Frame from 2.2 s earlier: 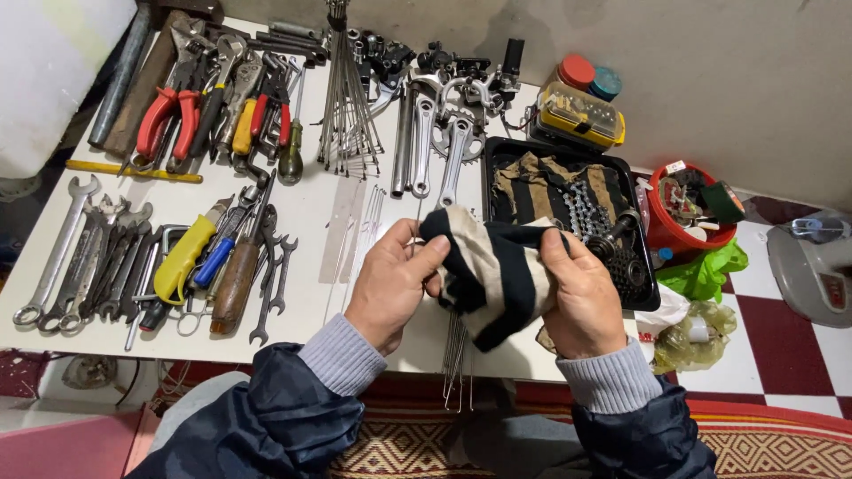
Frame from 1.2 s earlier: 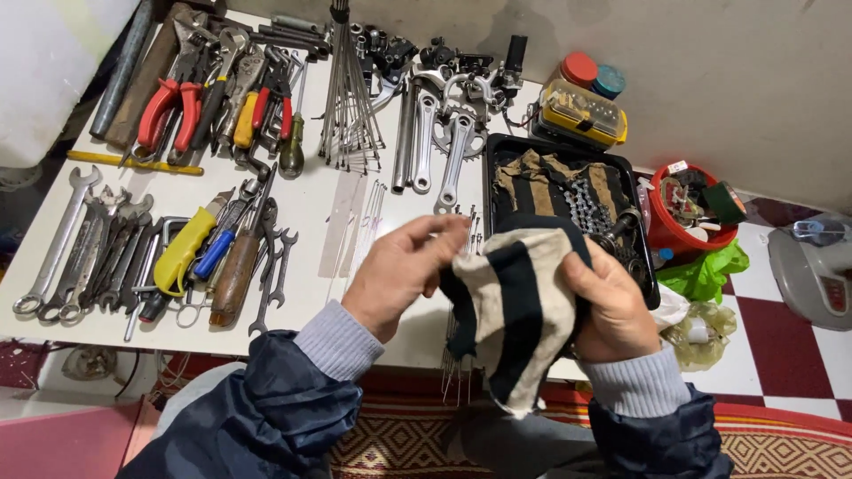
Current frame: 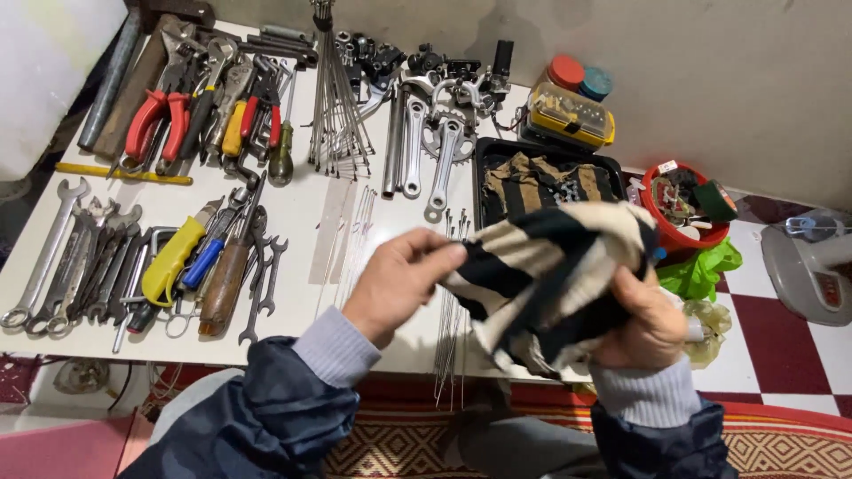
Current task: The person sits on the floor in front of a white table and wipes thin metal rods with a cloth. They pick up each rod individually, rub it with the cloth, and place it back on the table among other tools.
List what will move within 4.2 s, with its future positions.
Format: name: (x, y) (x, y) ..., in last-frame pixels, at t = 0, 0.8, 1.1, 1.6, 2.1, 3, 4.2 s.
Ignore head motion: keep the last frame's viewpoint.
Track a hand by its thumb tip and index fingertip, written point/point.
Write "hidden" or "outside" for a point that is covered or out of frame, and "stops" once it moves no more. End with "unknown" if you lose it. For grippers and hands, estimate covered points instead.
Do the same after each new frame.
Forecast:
black and cream striped cloth: (552, 282) (511, 279) (565, 255) (505, 286) (538, 262) (503, 278) (561, 253)
thin metal spoke: hidden (550, 214) (557, 252) (562, 211) (553, 243) (545, 226) (547, 250)
left hand: (461, 250)/(455, 251) (477, 284)/(489, 288) (481, 300)/(495, 303) (485, 282)/(493, 276) (478, 297)/(487, 296) (474, 292)/(470, 281) (466, 304)/(478, 308)
right hand: (619, 272)/(612, 235) (525, 246)/(529, 231) (606, 205)/(623, 203) (517, 260)/(528, 251) (565, 232)/(579, 226) (520, 254)/(531, 240) (600, 218)/(626, 213)

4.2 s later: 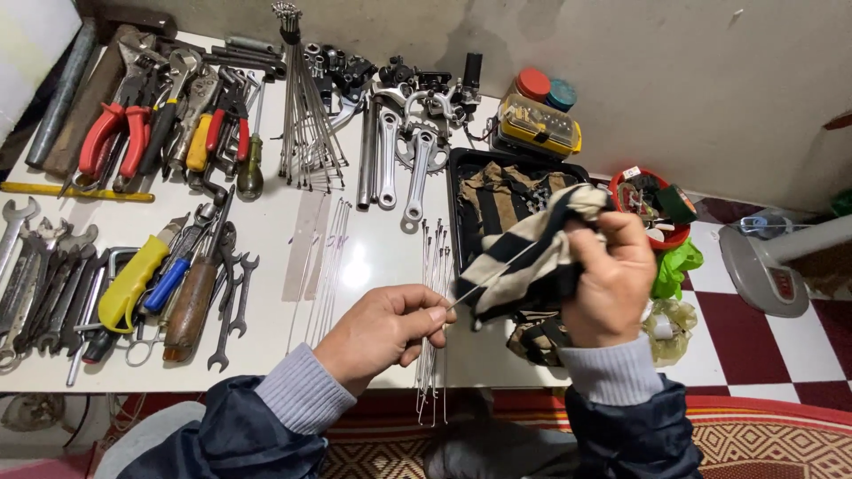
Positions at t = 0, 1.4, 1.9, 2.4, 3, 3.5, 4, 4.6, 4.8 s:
black and cream striped cloth: (530, 259) (568, 264) (545, 287) (544, 306) (484, 320) (495, 286) (503, 294) (484, 308) (480, 319)
thin metal spoke: (516, 257) (493, 249) (483, 272) (467, 271) (418, 252) (501, 207) (528, 237) stops
left hand: (439, 314)/(451, 317) (416, 298)/(418, 288) (408, 291)/(409, 300) (406, 272)/(401, 277) (442, 262)/(463, 263) (450, 276)/(466, 286) (460, 302)/(474, 303) (459, 309)/(466, 301) (456, 308)/(463, 299)
right hand: (566, 224)/(590, 219) (636, 215)/(634, 210) (560, 243)/(568, 237) (545, 256)/(547, 252) (497, 269)/(500, 266) (530, 243)/(506, 238) (527, 248)/(523, 229) (503, 266)/(492, 245) (502, 268)/(487, 240)

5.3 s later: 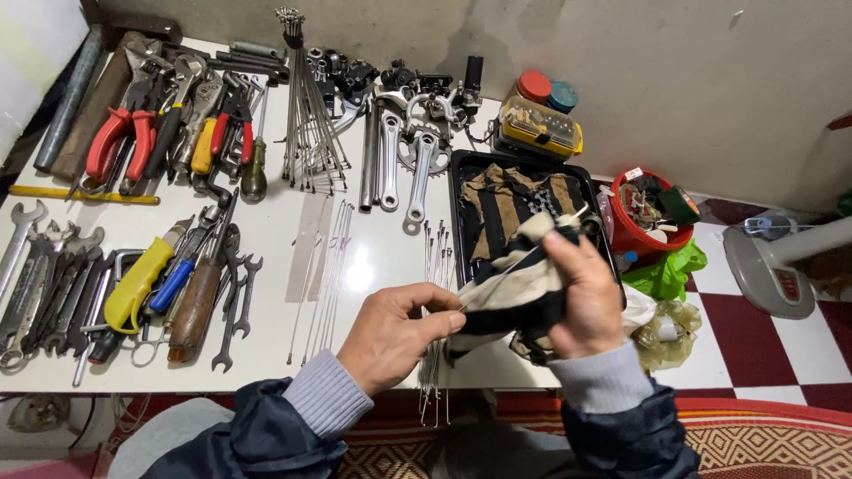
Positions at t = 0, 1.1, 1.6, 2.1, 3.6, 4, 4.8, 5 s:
black and cream striped cloth: (516, 282) (464, 314) (524, 276) (516, 279) (530, 275) (520, 284) (524, 277) (534, 272)
thin metal spoke: (520, 259) (512, 231) (531, 259) (526, 258) (537, 253) (505, 244) (520, 259) (519, 256)
left hand: (459, 323)/(463, 317) (452, 304)/(454, 294) (465, 328)/(474, 323) (459, 335)/(462, 327) (457, 327)/(460, 323) (429, 289)/(434, 287) (436, 304)/(443, 302) (434, 305)/(443, 302)
right hand: (551, 246)/(540, 223) (481, 263)/(487, 264) (566, 238)/(557, 220) (551, 240)/(542, 214) (576, 230)/(580, 226) (567, 233)/(562, 237) (588, 227)/(576, 222) (590, 225)/(579, 226)

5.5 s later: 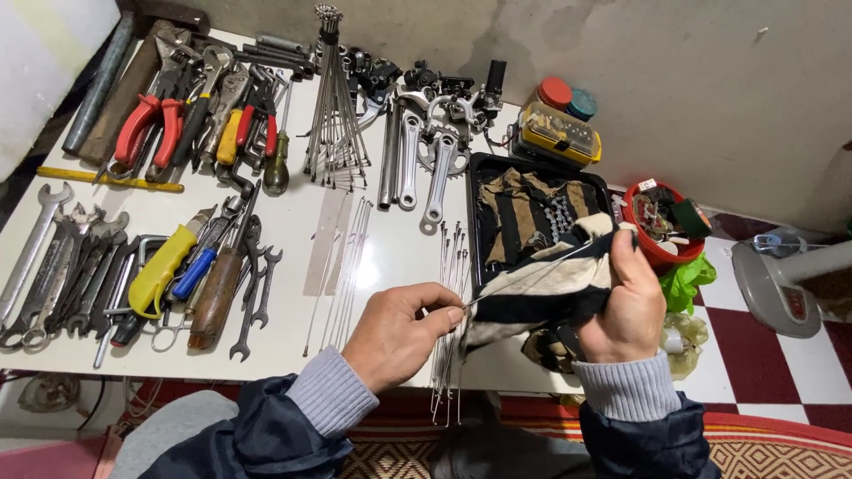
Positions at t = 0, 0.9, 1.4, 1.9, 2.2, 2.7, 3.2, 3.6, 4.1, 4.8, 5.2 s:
black and cream striped cloth: (546, 285) (553, 270) (559, 272) (568, 276) (507, 282) (490, 292) (513, 283) (533, 274) (496, 315) (524, 298) (535, 281)
thin metal spoke: (543, 267) (539, 261) (539, 259) (532, 260) (524, 253) (518, 253) (517, 259) (522, 265) (517, 258) (511, 255) (524, 265)
right hand: (631, 237)/(603, 225) (596, 231)/(594, 235) (636, 217)/(610, 224) (656, 225)/(641, 222) (501, 272)/(499, 260) (492, 278)/(485, 275) (514, 258)/(512, 242) (559, 235)/(557, 224) (498, 277)/(512, 254) (556, 242)/(560, 230) (589, 226)/(584, 235)

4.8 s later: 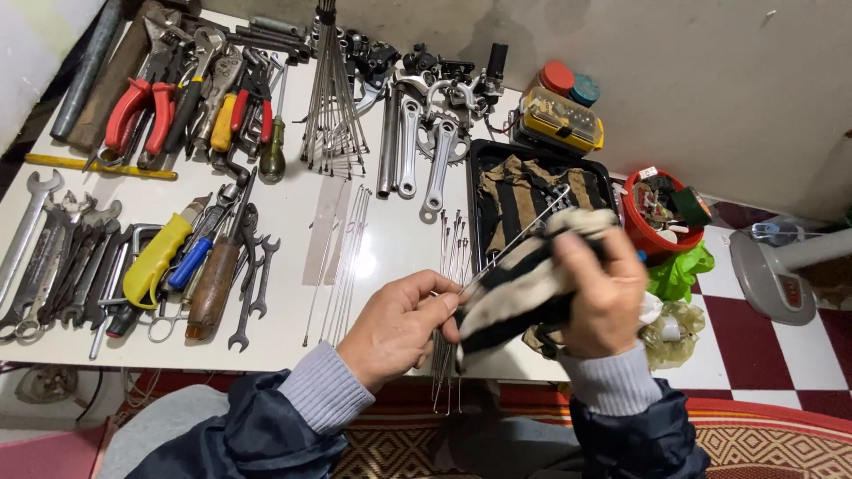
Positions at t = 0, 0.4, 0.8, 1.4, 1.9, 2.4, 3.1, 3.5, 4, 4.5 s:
black and cream striped cloth: (526, 286) (537, 268) (537, 278) (507, 298) (531, 280) (550, 275) (469, 308) (557, 262) (467, 313) (552, 267)
thin metal spoke: (513, 242) (526, 252) (541, 259) (535, 239) (553, 229) (556, 255) (536, 221) (543, 256) (550, 214) (540, 256)
left hand: (447, 298)/(459, 298) (455, 306)/(468, 308) (459, 311)/(473, 310) (459, 301)/(474, 301) (461, 311)/(476, 304) (465, 327)/(474, 316) (451, 295)/(462, 285) (451, 311)/(463, 303) (449, 287)/(458, 279) (443, 312)/(464, 311)
right hand: (559, 229)/(564, 217) (593, 212)/(588, 222) (605, 221)/(595, 216) (530, 247)/(520, 237) (588, 235)/(569, 230) (612, 209)/(592, 208) (478, 272)/(472, 268) (624, 208)/(607, 202) (477, 256)/(475, 247) (622, 206)/(601, 202)

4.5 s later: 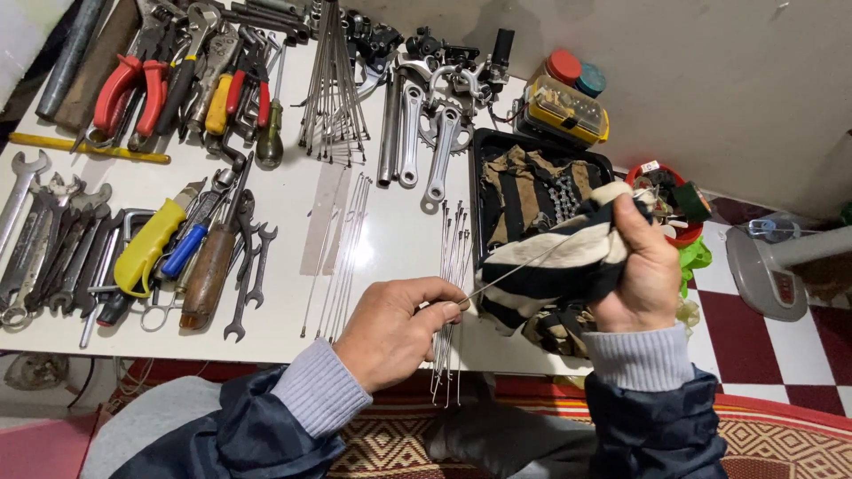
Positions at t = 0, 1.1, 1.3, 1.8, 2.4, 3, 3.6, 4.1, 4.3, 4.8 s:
black and cream striped cloth: (556, 263) (505, 287) (473, 314) (552, 263) (470, 322) (440, 343) (446, 341) (526, 297) (535, 297) (546, 301)
thin metal spoke: (546, 251) (546, 225) (544, 211) (545, 256) (520, 199) (430, 186) (393, 210) (325, 255) (319, 255) (314, 258)
left hand: (446, 308)/(467, 307) (446, 300)/(461, 296) (447, 294)/(463, 289) (454, 324)/(469, 325) (462, 259)/(455, 242) (437, 220)/(437, 211) (393, 199)/(398, 180) (339, 241)/(337, 237) (328, 242)/(325, 237) (313, 246)/(313, 231)
right hand: (631, 202)/(609, 198) (525, 236)/(522, 227) (487, 255)/(486, 244) (615, 210)/(592, 201) (460, 274)/(463, 269) (412, 323)/(427, 332) (442, 308)/(431, 292) (558, 254)/(551, 261) (574, 252)/(561, 246) (578, 255)/(568, 259)

